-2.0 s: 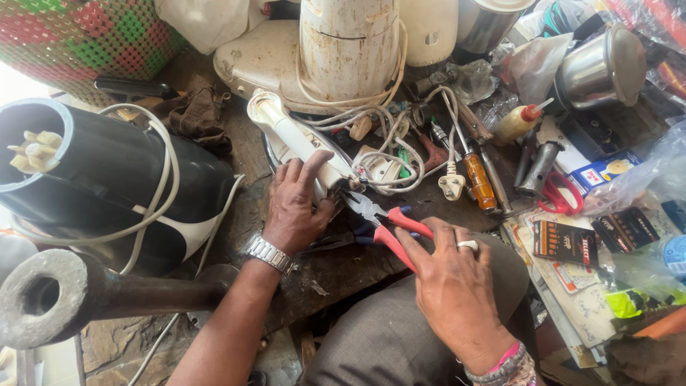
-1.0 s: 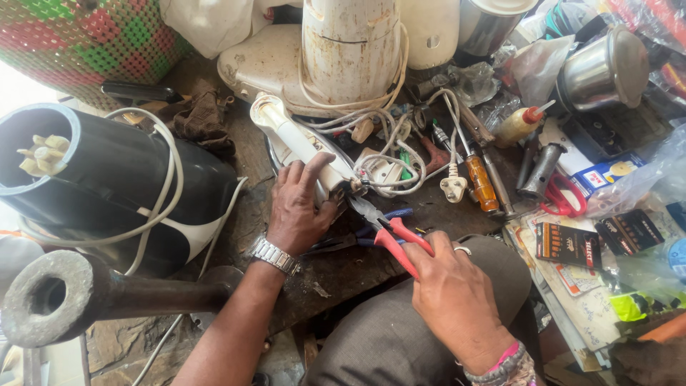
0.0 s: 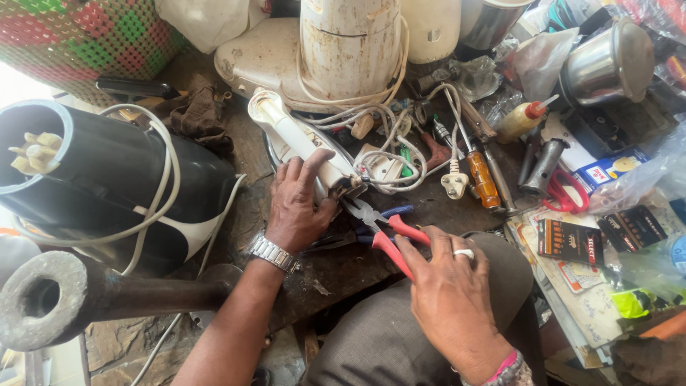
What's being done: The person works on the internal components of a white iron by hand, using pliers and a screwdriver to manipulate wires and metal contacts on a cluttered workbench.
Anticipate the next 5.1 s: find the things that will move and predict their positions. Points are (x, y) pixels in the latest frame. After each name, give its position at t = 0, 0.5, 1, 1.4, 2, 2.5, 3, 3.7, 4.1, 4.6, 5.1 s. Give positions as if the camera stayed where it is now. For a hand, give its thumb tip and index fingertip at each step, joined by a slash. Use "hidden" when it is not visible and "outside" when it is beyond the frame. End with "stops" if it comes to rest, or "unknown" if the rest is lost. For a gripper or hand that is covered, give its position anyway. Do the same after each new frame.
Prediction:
red-handled combination pliers: (388, 228) (388, 229) (388, 228) (388, 221) (489, 184) (441, 122) stops
blue-handled needle-nose pliers: (356, 235) (356, 235) (356, 235) (356, 235) (356, 235) (356, 235) (356, 235) (356, 235) (356, 235) (421, 226) (407, 210)
right hand: (417, 281)/(399, 231) (419, 276)/(396, 237) (423, 276)/(396, 233) (421, 253)/(403, 228) (498, 238)/(502, 192) (368, 218)/(352, 204) (364, 209)/(346, 195) (370, 230)/(364, 204) (396, 237)/(385, 227) (443, 251)/(437, 227) (438, 239)/(418, 212)

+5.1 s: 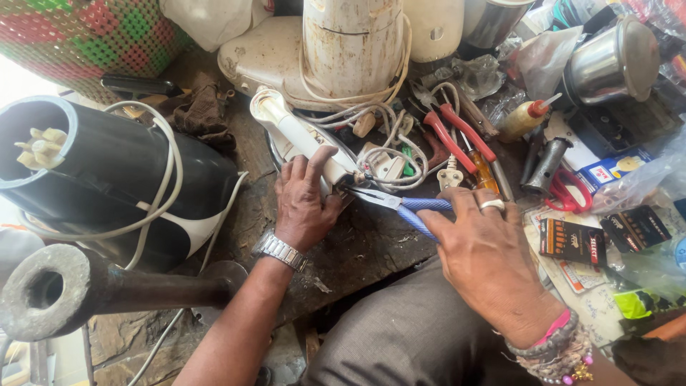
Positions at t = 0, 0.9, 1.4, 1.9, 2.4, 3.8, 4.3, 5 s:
blue-handled needle-nose pliers: (409, 208) (405, 212) (403, 210) (410, 224) (408, 196) (374, 176) (409, 225) (376, 239)
right hand: (440, 237)/(420, 211) (433, 237)/(425, 221) (436, 238)/(427, 222) (436, 248)/(428, 233) (447, 218)/(439, 207) (411, 178)/(433, 176) (446, 228)/(437, 228) (439, 183)/(437, 173)

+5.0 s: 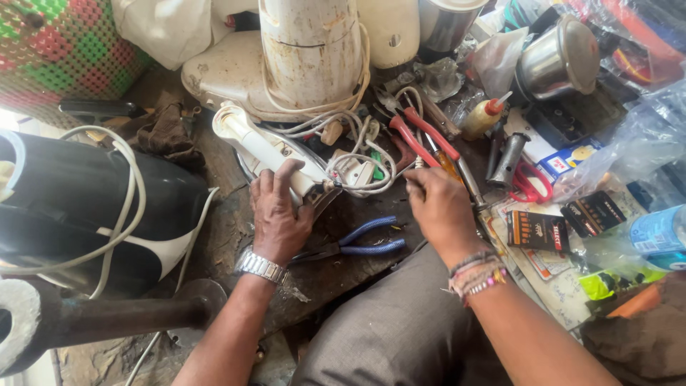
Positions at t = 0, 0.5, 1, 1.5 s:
grey power cord with white three-pin plug: (419, 169) (390, 149) (372, 134) (372, 134)
right hand: (408, 186)/(406, 176) (395, 147)/(391, 145) (374, 174)/(376, 153) (390, 163)/(381, 152)

